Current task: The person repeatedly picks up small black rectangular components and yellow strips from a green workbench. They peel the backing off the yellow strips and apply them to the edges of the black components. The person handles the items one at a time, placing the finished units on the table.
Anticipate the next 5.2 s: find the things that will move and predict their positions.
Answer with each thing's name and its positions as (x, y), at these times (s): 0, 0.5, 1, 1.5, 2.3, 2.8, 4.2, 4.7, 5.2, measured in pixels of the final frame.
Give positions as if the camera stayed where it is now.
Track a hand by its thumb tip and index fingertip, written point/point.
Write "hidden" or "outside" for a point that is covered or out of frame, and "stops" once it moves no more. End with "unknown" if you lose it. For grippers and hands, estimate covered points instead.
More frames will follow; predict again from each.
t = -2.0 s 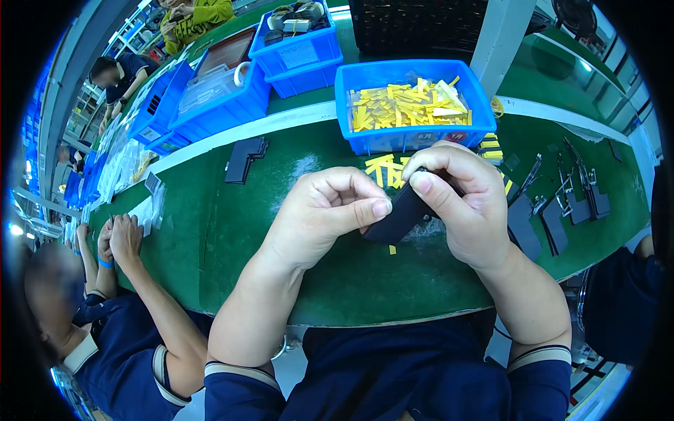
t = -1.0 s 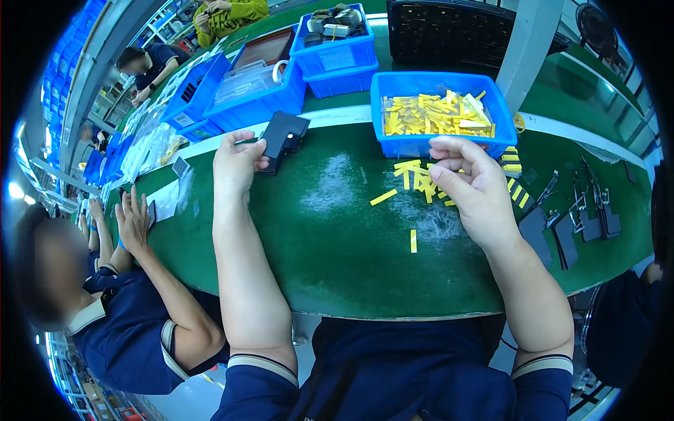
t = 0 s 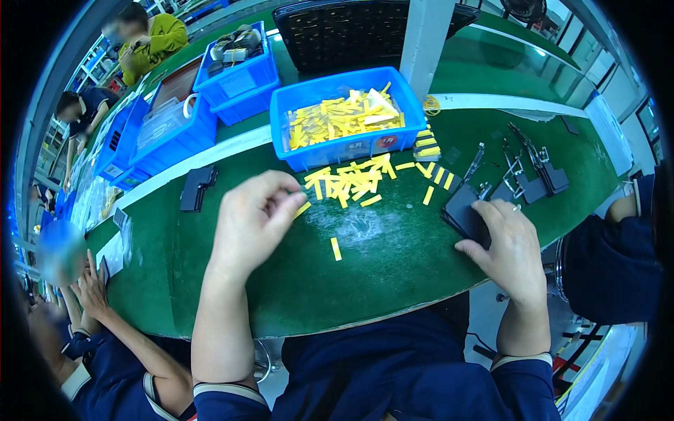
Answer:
black L-shaped component: (463, 209) (454, 205) (315, 207) (326, 211) (328, 217) (320, 233) (317, 229) (327, 236) (324, 232)
left hand: (297, 198)/(293, 190) (346, 224)/(343, 212) (312, 191)/(319, 168) (324, 209)/(322, 177) (324, 210)/(326, 183) (316, 214)/(324, 184) (320, 212)/(312, 203) (329, 230)/(321, 212) (327, 228)/(316, 205)
right hand: (472, 241)/(482, 209) (467, 240)/(481, 208) (348, 165)/(344, 138) (358, 163)/(351, 154) (352, 174)/(356, 169) (344, 186)/(327, 162) (340, 188)/(333, 189) (334, 210)/(337, 206) (348, 209)/(342, 199)

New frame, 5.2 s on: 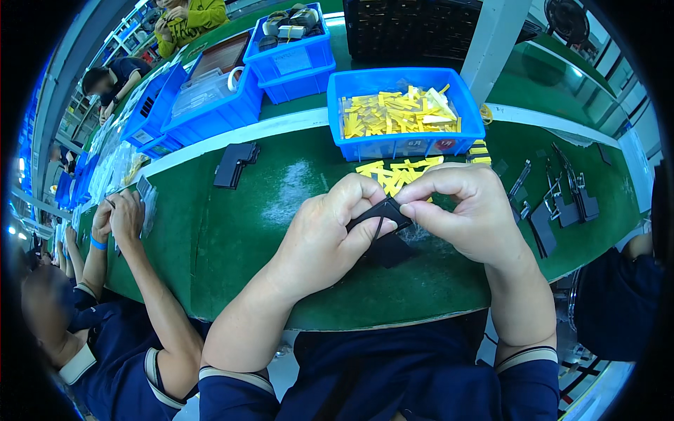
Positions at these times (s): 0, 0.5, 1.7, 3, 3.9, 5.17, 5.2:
black L-shaped component: (384, 229) (385, 224) (382, 236) (390, 212) (381, 206) stops
left hand: (382, 225)/(375, 199) (384, 219)/(381, 198) (384, 215)/(382, 201) (380, 204)/(374, 193) (381, 203)/(373, 185) (367, 198)/(364, 186) (368, 198)/(364, 186)
right hand: (410, 209)/(404, 197) (407, 204)/(406, 194) (395, 213)/(406, 208) (396, 189)/(391, 181) stops

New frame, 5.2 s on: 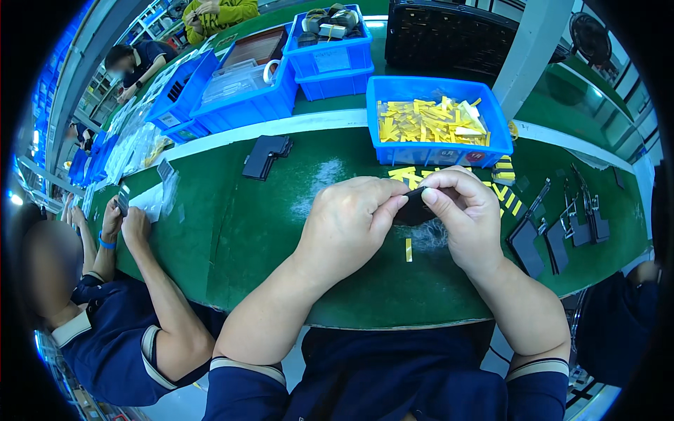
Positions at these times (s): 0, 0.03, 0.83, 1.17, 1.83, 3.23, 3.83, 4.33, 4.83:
black L-shaped component: (413, 208) (414, 208) (410, 221) (411, 209) (414, 217) (411, 229) (411, 226) (415, 221) (432, 217)
left hand: (402, 201)/(399, 189) (402, 201)/(399, 189) (404, 206)/(401, 197) (400, 195)/(395, 188) (399, 199)/(396, 195) (416, 211)/(414, 199) (413, 207)/(409, 202) (410, 210)/(404, 207) (414, 219)/(411, 207)
right hand: (426, 193)/(425, 186) (427, 193)/(426, 187) (433, 203)/(432, 195) (441, 196)/(439, 184) (433, 200)/(435, 192) (434, 205)/(433, 200) (440, 200)/(434, 195) (434, 199)/(430, 191) (448, 191)/(444, 187)

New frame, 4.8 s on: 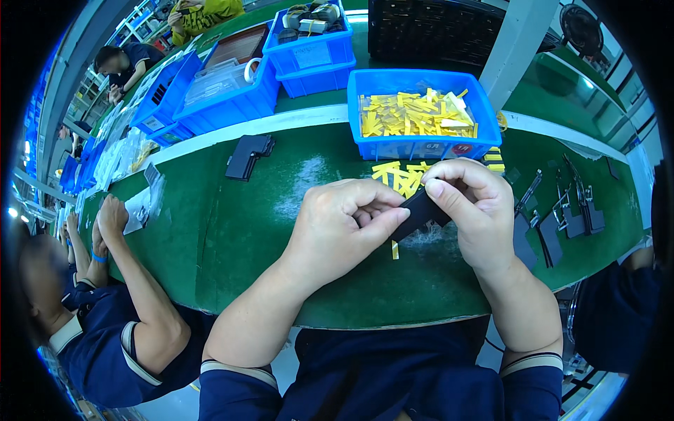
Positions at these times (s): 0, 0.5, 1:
black L-shaped component: (417, 213) (416, 227) (422, 200)
left hand: (399, 215)/(395, 203) (405, 227)/(404, 218) (389, 195)/(393, 185)
right hand: (433, 186)/(429, 182) (429, 197)/(426, 190) (444, 166)/(437, 162)

